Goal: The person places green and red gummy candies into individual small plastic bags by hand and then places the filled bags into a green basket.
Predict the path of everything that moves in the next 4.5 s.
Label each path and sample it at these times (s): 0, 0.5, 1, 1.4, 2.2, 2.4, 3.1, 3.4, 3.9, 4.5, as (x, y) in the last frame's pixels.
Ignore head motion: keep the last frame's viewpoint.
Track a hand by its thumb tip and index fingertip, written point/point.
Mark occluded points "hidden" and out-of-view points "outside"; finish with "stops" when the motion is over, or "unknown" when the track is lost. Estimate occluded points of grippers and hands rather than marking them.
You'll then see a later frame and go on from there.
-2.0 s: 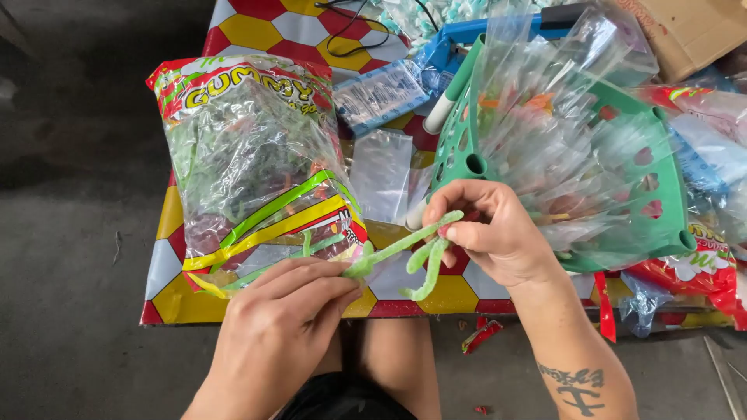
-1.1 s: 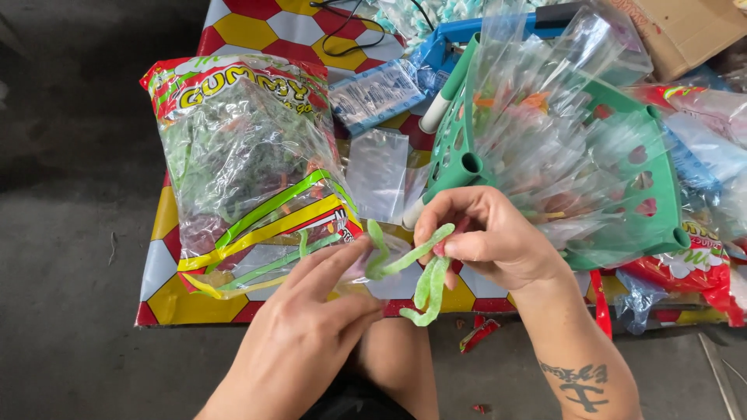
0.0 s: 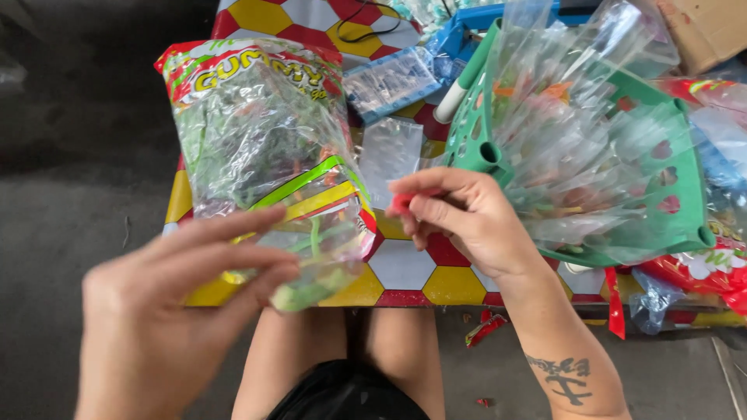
small clear plastic bag: (313, 266) (211, 282) (232, 268) (307, 242) (325, 232) (331, 234) (277, 228) (267, 228) (260, 227) (261, 229)
bunch of green gummy worms: (309, 288) (212, 304) (221, 296) (278, 281) hidden hidden hidden hidden hidden hidden
red gummy worm: (404, 203) (396, 193) (386, 181) (376, 169) (346, 222) hidden hidden hidden hidden hidden
orange and green gummy worms: hidden hidden hidden (352, 181) (327, 207) (337, 214) hidden hidden hidden hidden
left hand: (287, 266)/(290, 256) (177, 290)/(181, 283) (204, 285)/(204, 279) (310, 280)/(313, 276) (343, 254)/(342, 248) (341, 257)/(341, 249) (273, 246)/(272, 239) (267, 252)/(264, 243) (257, 245)/(250, 238) (259, 247)/(254, 239)
right hand: (408, 205)/(394, 192) (326, 239)/(305, 224) (301, 233)/(310, 243) (361, 236)/(374, 208) (361, 234)/(315, 178) (355, 213)/(319, 201) (337, 242)/(327, 225) (298, 203)/(317, 152) (325, 198)/(316, 192) (305, 222)/(301, 217)

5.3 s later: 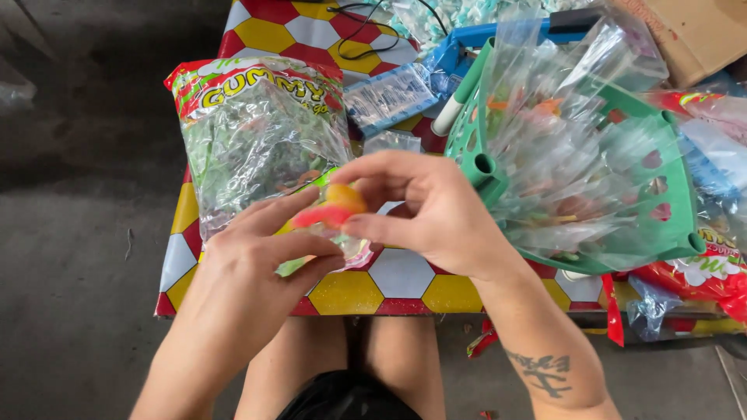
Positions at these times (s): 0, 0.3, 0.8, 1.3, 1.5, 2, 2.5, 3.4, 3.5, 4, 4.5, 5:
small clear plastic bag: (333, 243) (370, 226) (449, 216) (652, 67) (547, 59) (533, 76) stops
small clear plastic bag: hidden hidden hidden hidden hidden (381, 172) (469, 180) (401, 328) (386, 341) (292, 317) (288, 315) (292, 304)
large printed gummy candy bag: (266, 163) (266, 163) (266, 163) (266, 163) (266, 163) (266, 163) (266, 163) (266, 163) (266, 163) (266, 163) (270, 163) (276, 148)
bunch of green gummy worms: (292, 265) (376, 215) (492, 147) (605, 80) (527, 74) hidden hidden hidden hidden hidden hidden hidden
red and yellow gummy worms: (330, 209) (355, 230) (494, 217) (705, 67) (580, 59) (550, 81) (550, 81) hidden hidden hidden hidden hidden
left hand: (334, 266)/(339, 258) (378, 252)/(377, 249) (476, 241)/(478, 238) (431, 262)/(430, 254) (377, 240)/(382, 211) (379, 234)/(388, 209) (446, 196)/(438, 206) (383, 325)/(389, 313) (368, 330)/(373, 323) (250, 358)/(256, 338) (242, 356)/(249, 344) (271, 353)/(279, 327)
right hand: (344, 226)/(336, 180) (378, 200)/(361, 157) (418, 286)/(425, 201) (608, 97)/(627, 80) (550, 69)/(559, 40) (590, 47)/(635, 19) (502, 222)/(520, 101) (400, 321)/(385, 304) (394, 328)/(395, 325) (332, 270)/(310, 230) (273, 174)/(282, 85) (302, 149)/(291, 133)

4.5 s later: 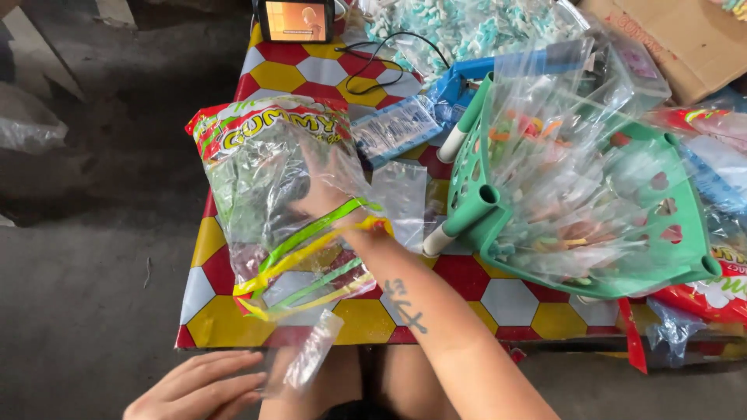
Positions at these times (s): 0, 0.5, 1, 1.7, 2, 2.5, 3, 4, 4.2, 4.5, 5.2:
small clear plastic bag: (303, 354) (308, 342) (308, 349) (313, 342) (338, 303) (395, 288) (363, 273) (302, 292) (275, 317) (220, 321) (263, 315)
large printed gummy candy bag: (286, 201) (291, 185) stops
bunch of green gummy worms: hidden hidden hidden hidden (381, 255) (415, 277) (352, 300) (317, 324) (284, 341) (228, 350) (263, 334)
left hand: (259, 397)/(266, 384) (287, 393)/(295, 366) (289, 396)/(293, 372) (294, 379)/(298, 362) (338, 332)/(335, 332) (404, 317)/(406, 312) (360, 272)/(365, 264) (254, 266)/(263, 258) (247, 326)/(256, 319) (195, 362)/(202, 343) (241, 337)/(247, 328)
right hand: (288, 210)/(298, 128) (316, 185)/(305, 170) (352, 259)/(354, 246) (333, 239)/(339, 249) (399, 252)/(398, 244) (429, 270)/(416, 270) (434, 238)/(428, 190) (331, 328)/(320, 310) (334, 327)/(318, 306) (333, 269)/(317, 242) (355, 237)/(350, 237)

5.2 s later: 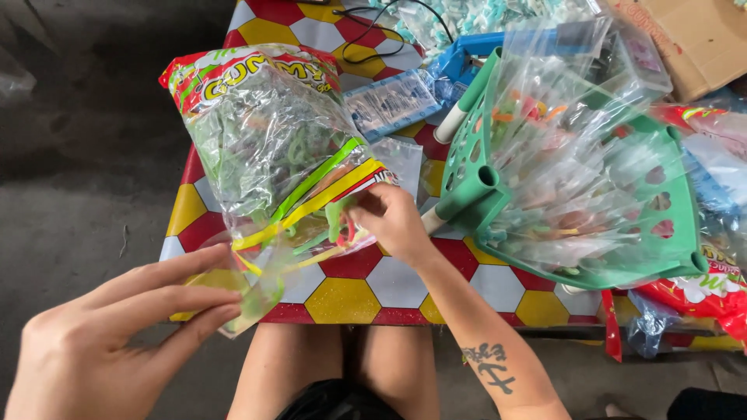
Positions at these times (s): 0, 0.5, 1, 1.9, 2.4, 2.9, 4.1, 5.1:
small clear plastic bag: (251, 286) (327, 274) (349, 259) (209, 258) (190, 274) (217, 261) (519, 225) (538, 83)
bunch of green gummy worms: (251, 306) (328, 278) (294, 276) (224, 274) (207, 284) (225, 275) (481, 238) (536, 112)
bunch of green and red gummy worms: (340, 218) (399, 225) (371, 236) (223, 276) (207, 288) (220, 277) hidden hidden
left hand: (226, 308)/(233, 298) (340, 301)/(347, 308) (363, 288)/(369, 277) (211, 296)/(215, 282) (190, 306)/(186, 295) (218, 291)/(222, 284) (555, 256)/(561, 255) (382, 230)/(386, 232)
right hand: (349, 211)/(345, 210) (412, 225)/(384, 219) (397, 239)/(380, 226) (322, 246)/(310, 219) (273, 230)/(275, 209) (312, 224)/(333, 243) (465, 295)/(510, 195) (552, 102)/(565, 100)

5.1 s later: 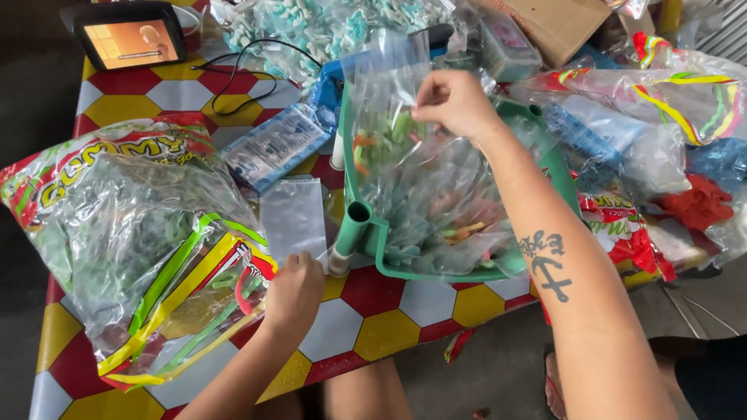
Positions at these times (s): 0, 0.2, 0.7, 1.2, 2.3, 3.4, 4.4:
small clear plastic bag: (292, 222) (295, 218) (344, 250) (306, 397) outside outside (251, 303)
bunch of orange and green gummy worms: hidden hidden hidden hidden hidden (221, 294) (275, 264)
left hand: (301, 275)/(306, 276) (305, 274)/(315, 258) (340, 275)/(336, 283) (308, 399)/(265, 414) outside outside (266, 339)/(267, 329)
right hand: (412, 113)/(421, 108) (419, 114)/(434, 66) (380, 300)/(373, 251) (314, 391)/(279, 359) (187, 275)/(194, 213) (208, 267)/(183, 253) (285, 258)/(281, 236)

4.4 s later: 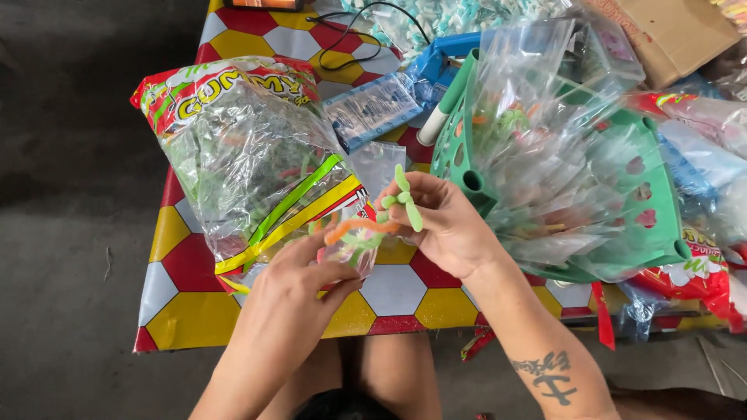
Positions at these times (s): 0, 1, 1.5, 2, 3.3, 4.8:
small clear plastic bag: (350, 247) (347, 245) (232, 283) (240, 286) (238, 269) (323, 269)
bunch of orange and green gummy worms: (383, 216) (356, 222) (235, 302) (252, 302) (244, 285) hidden
red and green gummy worms: hidden hidden (313, 245) (317, 243) (254, 278) hidden
left hand: (358, 283)/(358, 275) (352, 285)/(356, 274) (228, 323)/(226, 315) (237, 325)/(233, 317) (235, 302)/(230, 303) (346, 309)/(339, 302)
right hand: (394, 212)/(394, 191) (375, 229)/(359, 222) (326, 245)/(324, 247) (337, 234)/(331, 232) (329, 231)/(302, 241) (395, 243)/(369, 233)

